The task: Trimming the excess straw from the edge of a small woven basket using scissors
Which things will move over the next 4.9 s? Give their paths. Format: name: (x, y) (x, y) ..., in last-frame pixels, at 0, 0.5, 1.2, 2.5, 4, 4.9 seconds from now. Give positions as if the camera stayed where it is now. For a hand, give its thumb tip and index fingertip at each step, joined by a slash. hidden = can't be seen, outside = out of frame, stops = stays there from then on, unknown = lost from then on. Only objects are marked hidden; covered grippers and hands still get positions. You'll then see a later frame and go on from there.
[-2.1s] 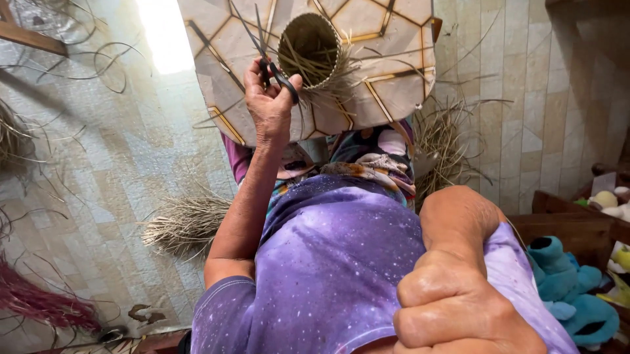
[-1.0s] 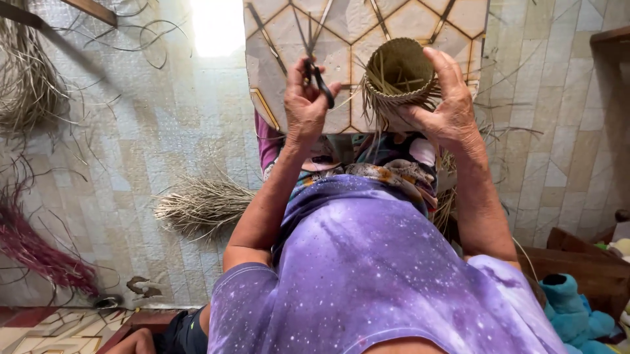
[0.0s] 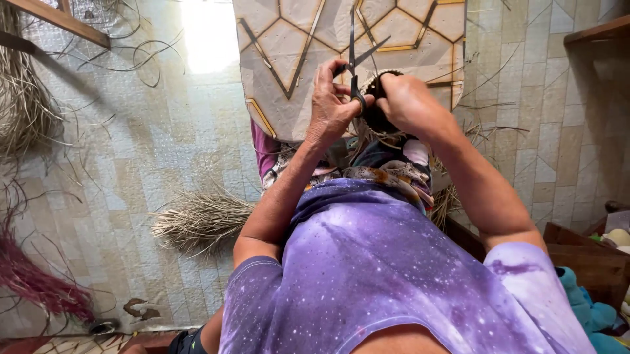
black-handled scissors: (352, 69) (342, 70) (303, 66) (362, 75) (350, 66) (352, 135)
small woven straw basket: (386, 100) (387, 91) (365, 87) (365, 91) (363, 80) (351, 86)
left hand: (369, 103)/(347, 62) (363, 92)/(334, 65) (332, 84)/(296, 60) (363, 109)/(349, 70) (364, 104)/(343, 68) (352, 165)/(367, 152)
right hand: (381, 102)/(388, 96) (368, 98)/(371, 107) (383, 115)/(381, 63) (372, 98)/(378, 104) (382, 95)/(380, 98) (376, 80)/(375, 85)

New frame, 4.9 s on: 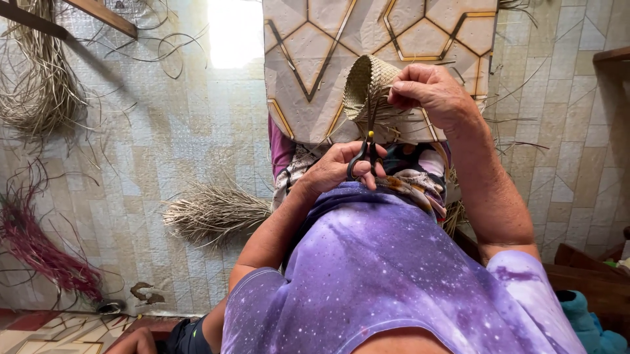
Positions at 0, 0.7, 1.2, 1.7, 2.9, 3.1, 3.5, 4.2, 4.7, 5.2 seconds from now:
black-handled scissors: (370, 137) (375, 117) (378, 114) (378, 113) (364, 68) (360, 69) (346, 67) (379, 71) (389, 70) (371, 68)
small woven straw basket: (372, 88) (374, 85) (375, 86) (375, 85) (381, 101) (378, 101) (370, 96) (381, 87) (389, 94) (384, 93)
left hand: (368, 166)/(384, 154) (370, 144)/(383, 131) (370, 140)/(388, 128) (371, 137)/(384, 130) (354, 102)/(353, 63) (350, 102)/(349, 63) (347, 95)/(341, 69) (375, 102)/(366, 62) (383, 104)/(379, 63) (377, 103)/(366, 66)
right hand: (397, 85)/(396, 89) (392, 86)/(393, 90) (397, 88)/(397, 90) (398, 90)/(397, 90) (394, 92)/(393, 101) (389, 102)/(374, 99) (402, 103)/(402, 98) (401, 91)/(403, 97) (399, 102)/(405, 107) (402, 93)/(403, 97)

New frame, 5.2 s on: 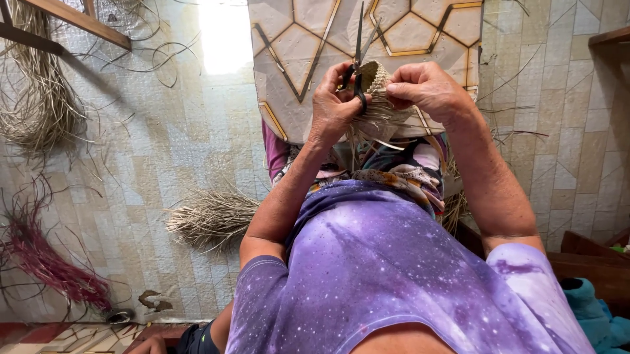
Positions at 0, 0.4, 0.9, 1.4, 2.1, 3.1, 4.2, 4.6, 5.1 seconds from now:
black-handled scissors: (357, 67) (341, 64) (368, 138) (366, 131) (367, 115) (359, 121) (348, 67) (329, 68) (318, 62)
left hand: (366, 101)/(352, 65) (355, 92)/(334, 57) (359, 168)/(379, 159) (358, 157)/(375, 152) (356, 142)/(373, 135) (349, 153)/(363, 140) (351, 99)/(341, 67) (339, 98)/(331, 74) (337, 85)/(316, 65)
right hand: (389, 89)/(391, 94) (387, 89)/(388, 92) (390, 88)/(389, 92) (390, 88)/(391, 91) (386, 88)/(388, 92) (382, 96)/(383, 100) (369, 108)/(360, 104) (406, 79)/(397, 81) (396, 104)/(395, 102)

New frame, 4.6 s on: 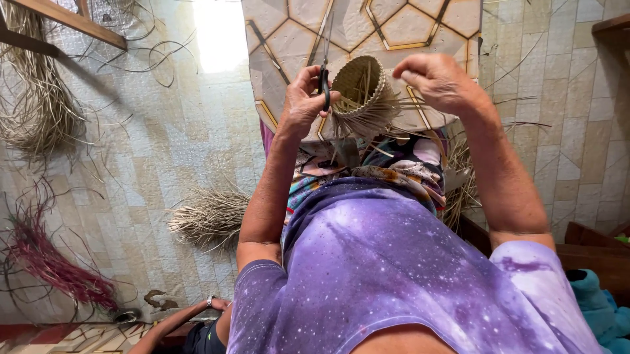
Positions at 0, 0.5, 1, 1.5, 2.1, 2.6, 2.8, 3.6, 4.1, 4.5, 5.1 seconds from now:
black-handled scissors: (325, 65) (314, 59) (365, 60) (370, 63) (361, 66) (366, 137) (365, 137) (365, 113) (367, 111) (302, 70) (355, 66)
small woven straw basket: (361, 90) (366, 88) (374, 86) (376, 87) (375, 88) (366, 83) (365, 83) (360, 84) (359, 82) (366, 85) (374, 94)
left hand: (336, 96)/(327, 70) (334, 82)/(312, 62) (367, 93)/(350, 52) (369, 97)/(351, 57) (366, 95)/(341, 59) (360, 169)/(375, 157) (358, 167)/(374, 159) (354, 141)/(372, 132) (358, 139)/(372, 133) (328, 94)/(315, 75) (349, 100)/(346, 65)
right hand: (404, 74)/(395, 76) (395, 100)/(393, 98) (393, 96)/(391, 92) (395, 85)/(397, 104) (389, 90)/(388, 96) (393, 86)/(391, 91) (394, 86)/(391, 90) (385, 88)/(386, 95) (386, 91)/(385, 96) (391, 101)/(391, 105) (396, 86)/(396, 91)

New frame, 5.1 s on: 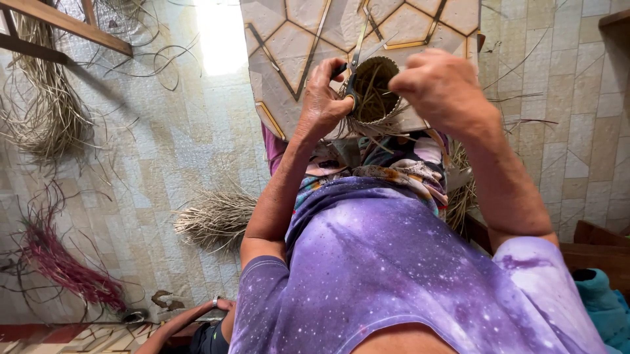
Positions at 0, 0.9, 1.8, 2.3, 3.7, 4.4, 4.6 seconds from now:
black-handled scissors: (354, 65) (323, 61) (331, 70) (333, 76) (330, 69) (346, 72) (352, 74)
small woven straw basket: (374, 92) (362, 81) (370, 91) (374, 95) (373, 87) stops
left hand: (349, 99)/(346, 64) (338, 81)/(321, 61) (356, 98)/(337, 67) (351, 108)/(331, 70) (349, 100)/(325, 68) (355, 108)/(337, 73) (357, 109)/(342, 74)
right hand: (395, 84)/(396, 89) (388, 95)/(388, 93) (393, 87)/(392, 89) (389, 91)/(390, 94) unknown

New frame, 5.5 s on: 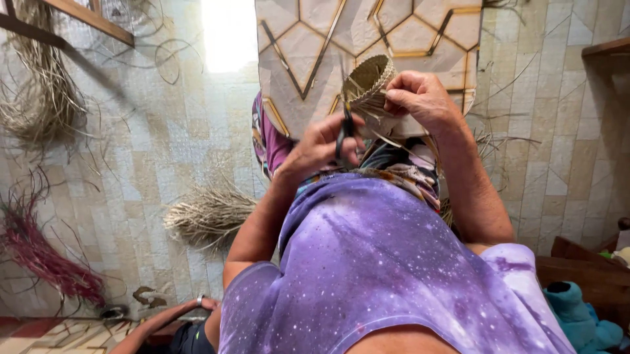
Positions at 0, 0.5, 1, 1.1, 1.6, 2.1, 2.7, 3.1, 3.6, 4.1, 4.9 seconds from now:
black-handled scissors: (346, 110) (370, 138) (370, 131) (368, 126) (371, 116) (373, 113) (310, 66) (343, 65) (345, 67) (327, 64) (368, 78)
small woven straw basket: (370, 85) (370, 85) (369, 84) (368, 84) (367, 86) (365, 84) (371, 86) (378, 92) (375, 98) (367, 88) (374, 86)
left hand: (357, 142)/(363, 117) (364, 165)/(380, 156) (361, 156)/(378, 152) (361, 153)/(377, 147) (360, 143)/(376, 137) (362, 140)/(381, 132) (335, 91)/(324, 69) (353, 96)/(340, 65) (356, 98)/(341, 66) (342, 91)/(328, 68) (370, 103)/(358, 67)
right hand: (388, 92)/(385, 92) (399, 89)/(396, 92) (396, 88)/(395, 91) (396, 89)/(395, 91) (393, 94)/(392, 98) (391, 95)/(391, 98) (400, 101)/(399, 106) (411, 107)/(409, 109) (374, 95)/(372, 99) (396, 106)/(396, 104) (397, 105)/(395, 103)

